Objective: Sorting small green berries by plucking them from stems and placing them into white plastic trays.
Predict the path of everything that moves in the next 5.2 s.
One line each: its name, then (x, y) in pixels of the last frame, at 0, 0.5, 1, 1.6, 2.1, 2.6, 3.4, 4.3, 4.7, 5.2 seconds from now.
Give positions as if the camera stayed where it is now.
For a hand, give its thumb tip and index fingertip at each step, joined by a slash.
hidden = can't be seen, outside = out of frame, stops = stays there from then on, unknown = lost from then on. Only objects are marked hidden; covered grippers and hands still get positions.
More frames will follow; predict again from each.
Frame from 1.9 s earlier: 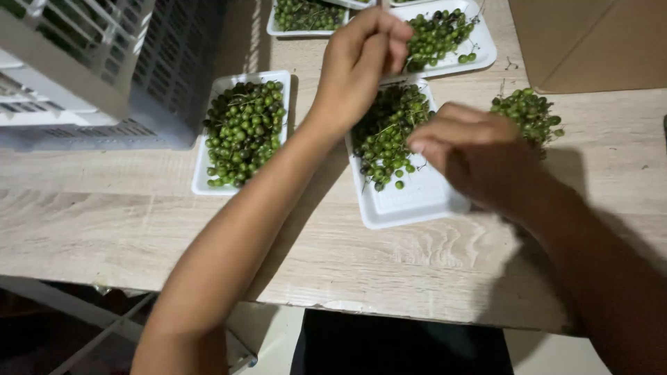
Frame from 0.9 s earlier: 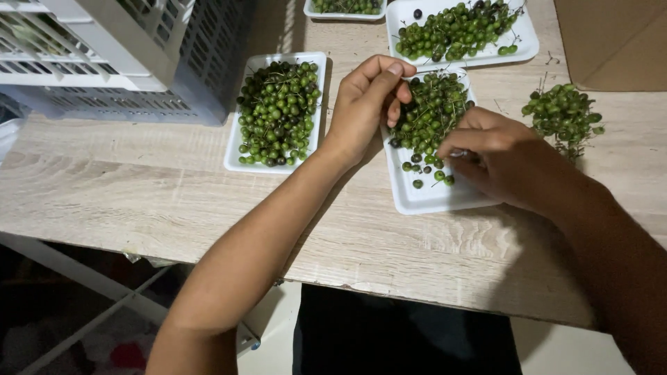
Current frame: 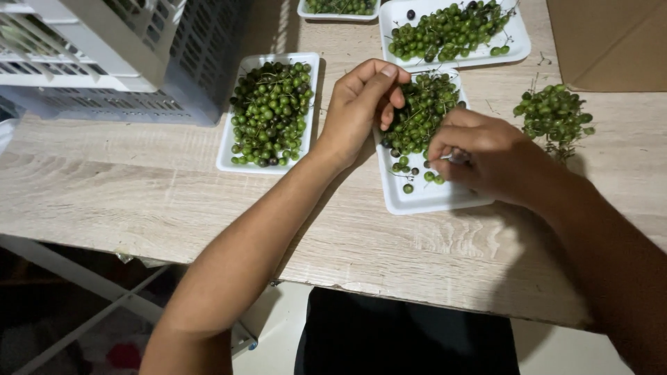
handful of green berries: (434, 178) (434, 178) (434, 178) (434, 178) (434, 178) (436, 176) (419, 132) (407, 119) stops
left hand: (394, 69)/(408, 80) (395, 71)/(409, 83) (397, 72)/(411, 84) (402, 74)/(415, 87) (400, 75)/(412, 87) (404, 74)/(416, 88) (425, 90)/(454, 117) (417, 83)/(439, 102) stops
right hand: (443, 164)/(439, 168) (451, 180)/(439, 176) (465, 138)/(451, 132) (577, 85)/(574, 93) (604, 64)/(585, 67) (452, 182)/(438, 173) (462, 126)/(467, 121) (457, 181)/(462, 180) (469, 166)/(463, 165) (479, 183)/(491, 190)

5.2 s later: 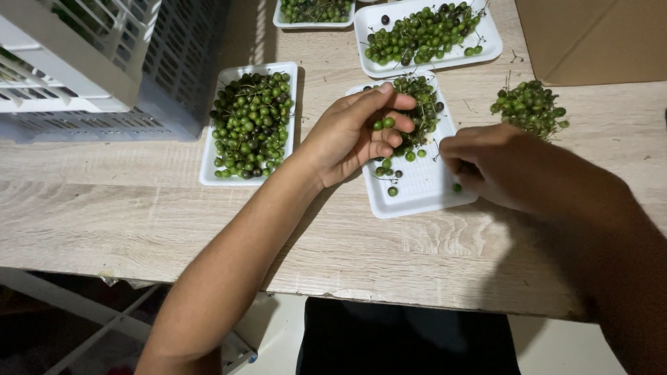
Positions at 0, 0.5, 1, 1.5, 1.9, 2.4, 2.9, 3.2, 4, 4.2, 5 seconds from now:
handful of green berries: (384, 123) (383, 125) (410, 153) (362, 100) (368, 107) stops
single green berry: (456, 187) (449, 168) (439, 147) hidden hidden hidden hidden hidden hidden hidden hidden
left hand: (389, 89)/(413, 104) (389, 87)/(412, 105) (412, 104)/(440, 141) (365, 68)/(388, 84) (373, 78)/(396, 92) (376, 80)/(400, 93) stops
right hand: (460, 183)/(471, 189) (462, 194)/(459, 203) (431, 159)/(421, 145) (415, 161)/(400, 166) (419, 167)/(405, 165) (413, 165)/(407, 168) (443, 153)/(426, 145) (425, 200)/(426, 197) (440, 161)/(427, 160) (559, 68)/(554, 67) (454, 158)/(442, 136)

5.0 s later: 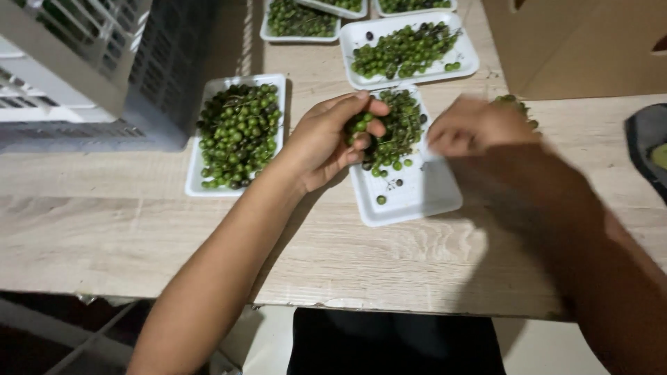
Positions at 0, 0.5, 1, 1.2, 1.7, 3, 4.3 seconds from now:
handful of green berries: (359, 124) (360, 127) (362, 127) (373, 139) (378, 144) (359, 128) (363, 126)
single green berry: (381, 199) (381, 199) (387, 186) (403, 145) hidden hidden hidden
left hand: (367, 96)/(384, 110) (365, 97)/(386, 112) (365, 97)/(386, 113) (383, 109)/(404, 129) (391, 118)/(409, 135) (369, 102)/(386, 114) (373, 102)/(389, 116)
right hand: (439, 169)/(427, 148) (414, 179)/(404, 178) (401, 202)/(397, 201) (415, 150)/(410, 132) (429, 125)/(422, 112) (420, 166)/(408, 161) (403, 212)/(400, 203)

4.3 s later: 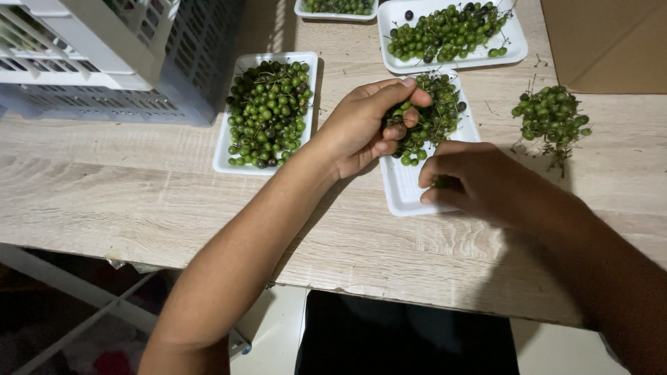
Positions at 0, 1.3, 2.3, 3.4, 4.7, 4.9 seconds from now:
handful of green berries: (398, 110) (426, 149) (388, 107) (387, 113) stops
left hand: (412, 85)/(427, 101) (435, 100)/(466, 135) (402, 83)/(421, 84) (404, 87)/(423, 89) stops
right hand: (431, 203)/(428, 194) (483, 128)/(459, 118) (468, 159)/(434, 115) (459, 152)/(448, 147) (474, 161)/(471, 170) (465, 205)/(460, 189)

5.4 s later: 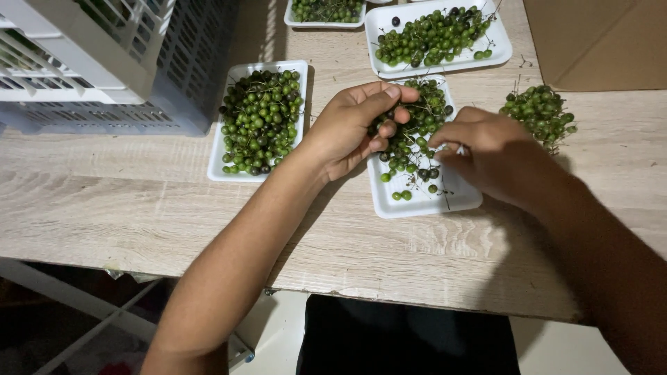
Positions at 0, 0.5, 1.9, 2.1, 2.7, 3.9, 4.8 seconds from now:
handful of green berries: (380, 121) (380, 122) (386, 126) (391, 132) (414, 147) (393, 124) (454, 10)
left hand: (397, 95)/(414, 97) (397, 95)/(416, 98) (403, 101)/(420, 105) (408, 107)/(426, 115) (419, 111)/(440, 133) (402, 93)/(425, 111) (461, 18)/(462, 12)
right hand: (444, 157)/(435, 151) (458, 153)/(452, 145) (458, 134)/(437, 124) (455, 134)/(439, 122) (437, 151)/(434, 139) (580, 83)/(560, 77) (587, 57)/(571, 68)

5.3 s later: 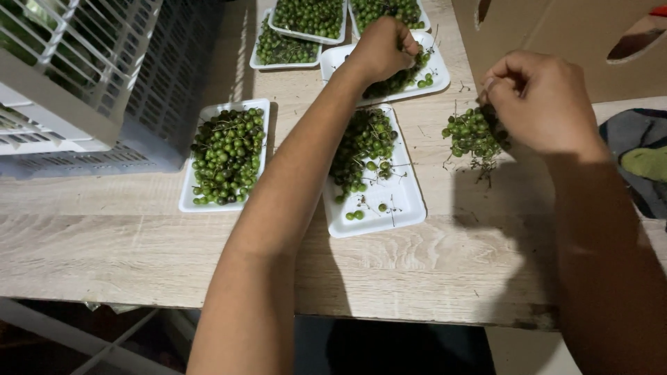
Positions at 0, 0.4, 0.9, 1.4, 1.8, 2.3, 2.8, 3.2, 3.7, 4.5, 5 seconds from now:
pair of green berries: (354, 215) (354, 215) (354, 215) (354, 215) (354, 215) (354, 215) (354, 215) (355, 208) (364, 181) (364, 162) (345, 180)
left hand: (411, 62)/(414, 58) (386, 43)/(405, 20) (364, 76)/(380, 54) (322, 107)/(338, 95) (315, 112)/(333, 105) (319, 117)/(336, 116) (321, 117)/(339, 118) (324, 118)/(343, 119) (331, 126)/(349, 127) (337, 128)/(380, 165) (345, 134)/(384, 162)
right hand: (498, 82)/(484, 92) (495, 87)/(483, 93) (385, 169)/(378, 166) (370, 194)/(364, 179) (367, 192)/(370, 184) (390, 196)/(388, 201) (374, 210)/(354, 210) (358, 218)/(349, 210) (372, 181)/(365, 182) (377, 161)/(367, 155) (373, 170)/(362, 159)

